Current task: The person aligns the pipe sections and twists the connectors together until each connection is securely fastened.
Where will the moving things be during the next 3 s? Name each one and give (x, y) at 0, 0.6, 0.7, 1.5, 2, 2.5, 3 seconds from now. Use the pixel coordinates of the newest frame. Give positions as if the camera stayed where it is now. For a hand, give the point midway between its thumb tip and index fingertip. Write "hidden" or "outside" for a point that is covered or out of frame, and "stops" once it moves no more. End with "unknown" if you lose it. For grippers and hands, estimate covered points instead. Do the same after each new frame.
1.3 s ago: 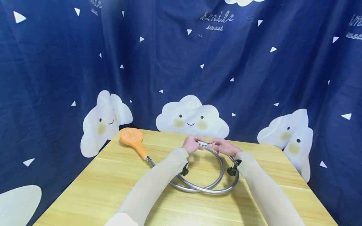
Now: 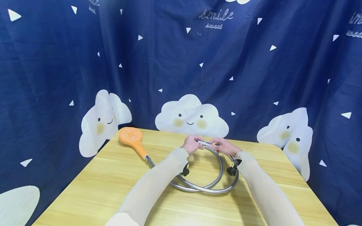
right hand: (208, 147) (210, 148) (211, 148) (217, 149) (220, 148) (224, 148) (228, 149)

